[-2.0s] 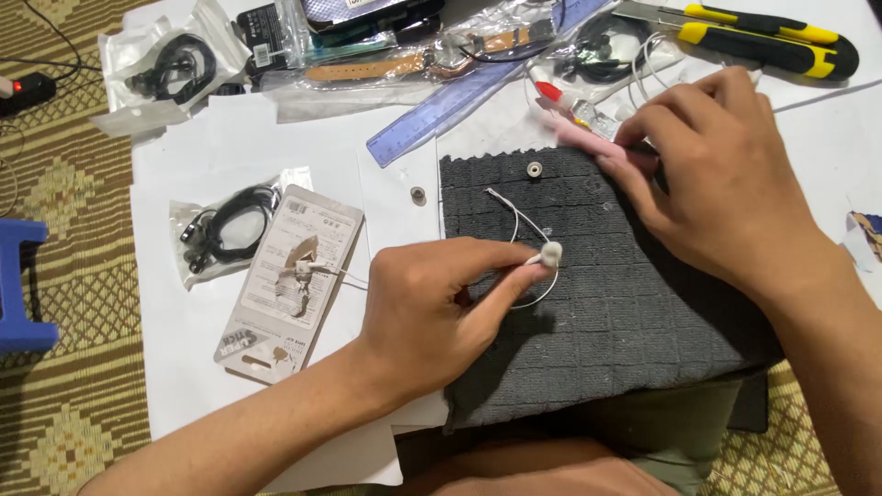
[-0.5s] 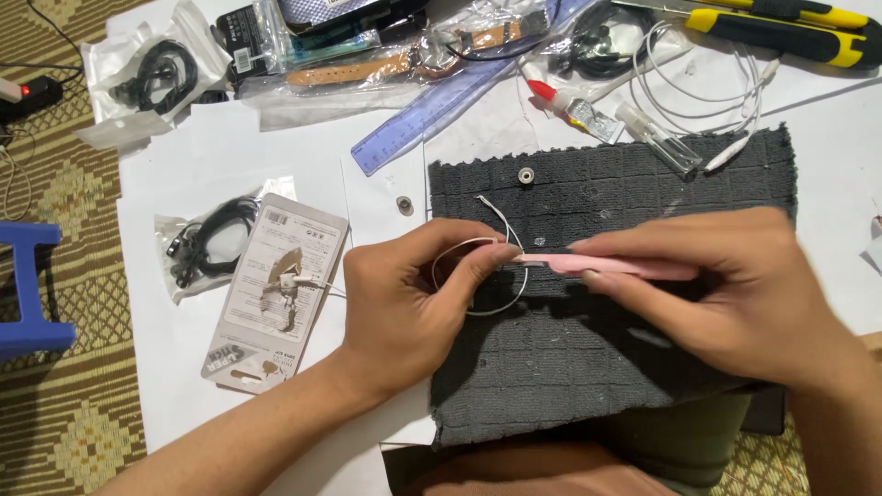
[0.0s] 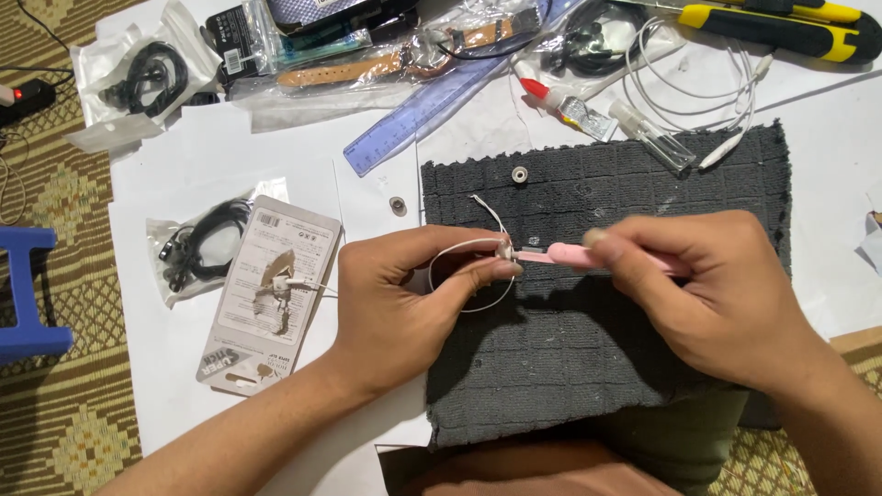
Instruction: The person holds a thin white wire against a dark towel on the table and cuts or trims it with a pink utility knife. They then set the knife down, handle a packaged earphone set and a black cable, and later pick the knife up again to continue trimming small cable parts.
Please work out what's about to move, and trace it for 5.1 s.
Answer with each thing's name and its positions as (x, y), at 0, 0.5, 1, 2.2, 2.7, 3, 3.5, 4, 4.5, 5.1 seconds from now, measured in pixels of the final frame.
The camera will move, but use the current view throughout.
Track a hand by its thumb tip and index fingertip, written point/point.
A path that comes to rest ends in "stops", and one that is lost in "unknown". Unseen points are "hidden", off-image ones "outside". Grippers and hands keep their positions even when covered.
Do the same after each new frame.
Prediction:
pink utility knife: (595, 256) (602, 263) (603, 267) (591, 252) (559, 261) (568, 269) (566, 269) (564, 269) (563, 271) (578, 264)
left hand: (504, 272)/(504, 240) (514, 284)/(513, 258) (511, 265)/(509, 262) (502, 265)/(492, 244) (501, 268)/(490, 255) (506, 274)/(492, 260) (496, 265)/(491, 257) (504, 269)/(498, 258) (506, 272)/(499, 261) (495, 262)/(499, 236)
right hand: (600, 251)/(572, 259) (608, 250)/(596, 285) (586, 288)/(598, 260) (599, 269)/(603, 248) (557, 275)/(522, 243) (568, 278)/(536, 245) (565, 278)/(534, 245) (563, 277)/(531, 245) (562, 278)/(529, 250) (575, 274)/(546, 246)

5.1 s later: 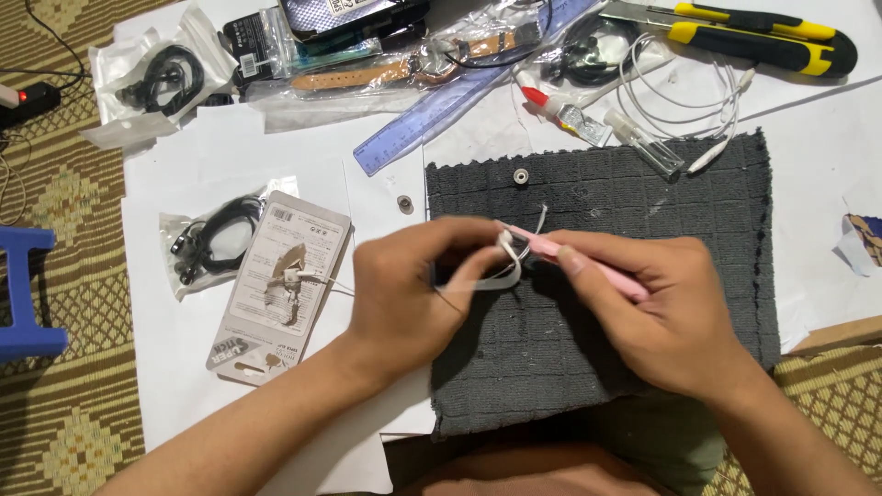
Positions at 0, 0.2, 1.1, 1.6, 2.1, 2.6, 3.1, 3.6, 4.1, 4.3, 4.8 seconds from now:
white earphone with thin wire: (507, 247) (492, 224) (503, 249) (504, 234) (493, 240) (489, 244) (477, 241) (478, 234) (483, 231) (474, 233) (482, 251)
left hand: (496, 256)/(500, 231) (492, 237)/(496, 220) (506, 234)/(500, 278) (513, 255)/(510, 246) (509, 257)/(490, 277) (504, 262)/(506, 236) (496, 263)/(490, 249) (495, 245)/(495, 241) (499, 242)/(495, 227) (497, 246)/(487, 234) (503, 264)/(487, 241)
right hand: (571, 268)/(544, 242) (585, 259)/(558, 240) (562, 280)/(557, 244) (574, 251)/(561, 248) (548, 279)/(555, 244) (549, 267)/(549, 238) (550, 264)/(543, 255) (538, 256)/(541, 237) (533, 254)/(543, 251) (541, 247)/(544, 289) (551, 265)/(551, 281)

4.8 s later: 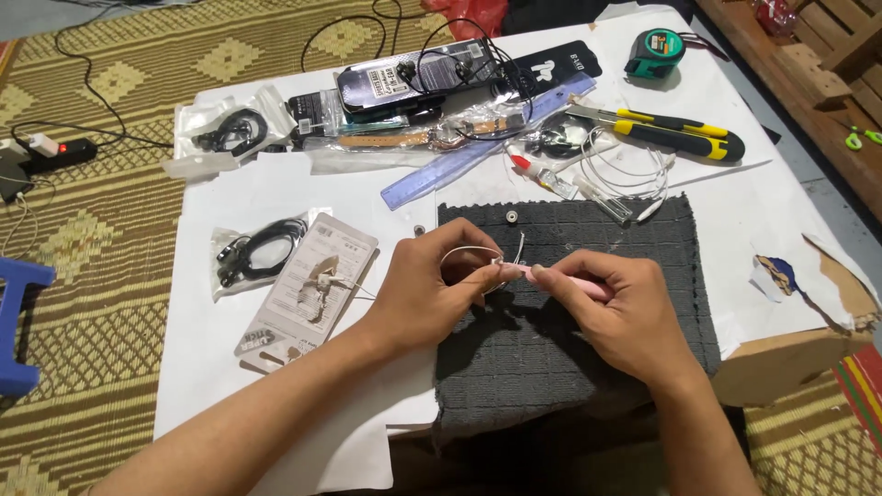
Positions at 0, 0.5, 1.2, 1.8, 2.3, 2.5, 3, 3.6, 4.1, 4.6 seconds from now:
white earphone with thin wire: (495, 262) (496, 266) (493, 273) (492, 271) (493, 269) (488, 273) (491, 270) (494, 271) (498, 275) (489, 287)
left hand: (511, 271)/(498, 257) (511, 272)/(501, 260) (507, 276)/(497, 266) (504, 284)/(503, 262) (503, 286)/(497, 264) (498, 290)/(493, 265) (506, 288)/(500, 275) (507, 269)/(498, 280) (497, 276)/(508, 257) (499, 280)/(508, 251)
right hand: (544, 280)/(544, 295) (539, 290)/(540, 300) (534, 289)/(543, 294) (535, 290)/(549, 288) (538, 274)/(549, 302) (528, 288)/(544, 285) (533, 283)/(539, 295) (529, 287)/(545, 279) (540, 273)/(553, 269) (532, 282)/(548, 278)

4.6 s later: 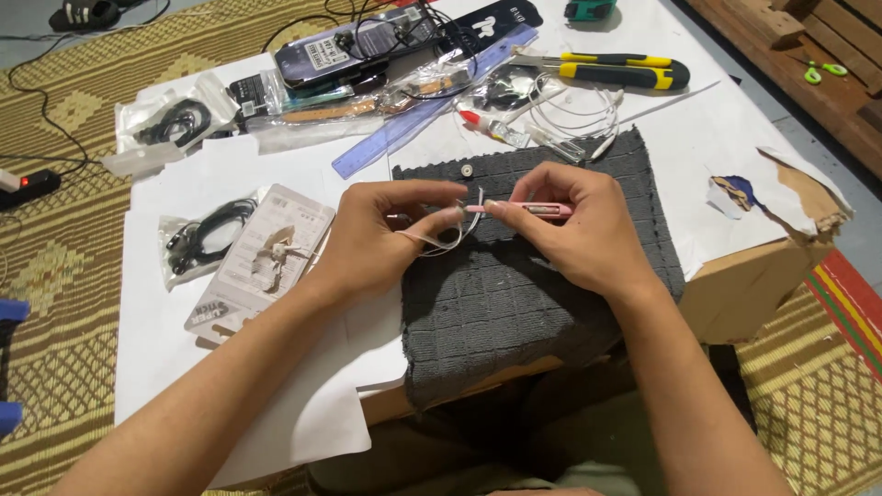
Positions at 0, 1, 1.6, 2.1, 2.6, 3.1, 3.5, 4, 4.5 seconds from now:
white earphone with thin wire: (452, 227) (359, 148) (379, 223) (404, 207) (399, 195) (347, 203) (329, 204) (392, 203) hidden
white earphone blister pack: (263, 263) (286, 272) (270, 262) (270, 262) (270, 262) (270, 268) (287, 287) stops
left hand: (460, 217)/(465, 186) (364, 146)/(366, 120) (201, 178)/(239, 111) (406, 225)/(398, 208) (396, 213)/(388, 206) (289, 143)/(287, 137) (283, 146)/(260, 105) (384, 196)/(380, 198) (339, 162)/(330, 131)
right hand: (494, 215)/(509, 209) (508, 186)/(514, 201) (503, 193)/(514, 202) (500, 204)/(509, 206) stops

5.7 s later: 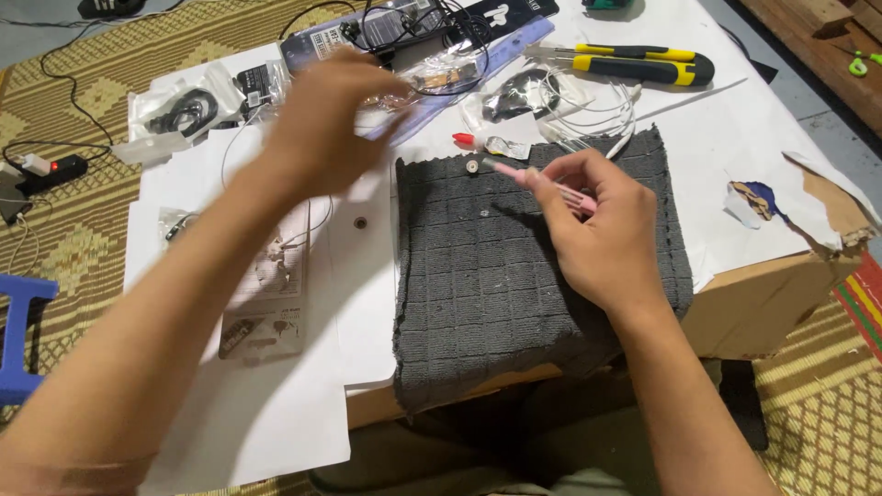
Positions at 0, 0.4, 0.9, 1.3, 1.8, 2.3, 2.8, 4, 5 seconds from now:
pink utility knife: (543, 185) (517, 204) (514, 206) (515, 209) (515, 209) (514, 214) (506, 224) stops
shiny black earphone package: (369, 30) (369, 30) (405, 23) (401, 47) (391, 25) (437, 70) (416, 119) (390, 113) (393, 140)
thin black earphone cable: (427, 39) (427, 39) (427, 39) (437, 49) (440, 45) (453, 74) (407, 106) (504, 53) (456, 86)
left hand: (403, 117)/(408, 110) (320, 76)/(314, 46) (398, 48)/(395, 28) (390, 48)/(377, 40) outside/(374, 2) (401, 80)/(389, 84) (399, 139)/(385, 137) (385, 144)/(377, 140) (395, 173)/(392, 152)
right hand: (530, 179)/(540, 190) (508, 203)/(520, 203) (506, 205)/(516, 204) (505, 207)/(516, 208) (504, 206)/(516, 207) (504, 210)/(516, 213) (499, 168)/(558, 75) outside (486, 135)/(479, 110)

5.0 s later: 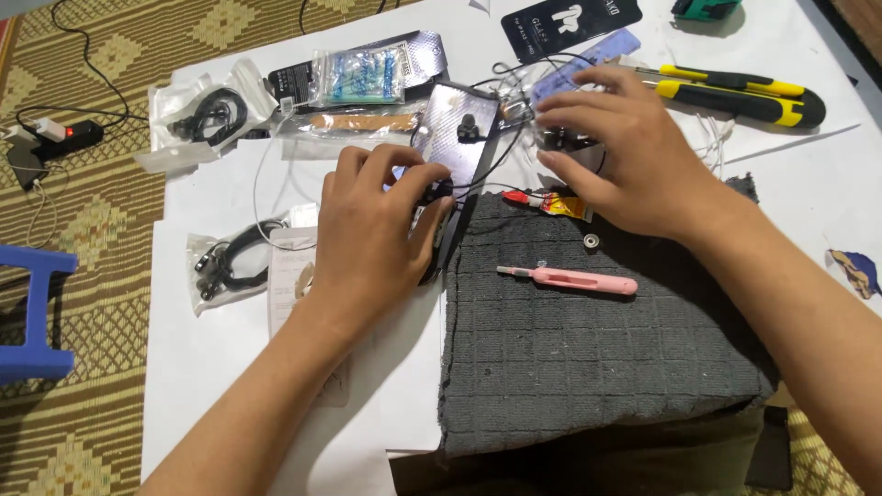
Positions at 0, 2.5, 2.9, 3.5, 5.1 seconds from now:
shiny black earphone package: (448, 165) (460, 151) (461, 154) (446, 125) (439, 118)
thin black earphone cable: (531, 117) (557, 107) (557, 107) (539, 98) (491, 42)
left hand: (444, 197)/(443, 174) (454, 194)/(452, 164) (456, 195)/(442, 159) (447, 191)/(413, 120) (439, 183)/(415, 132)

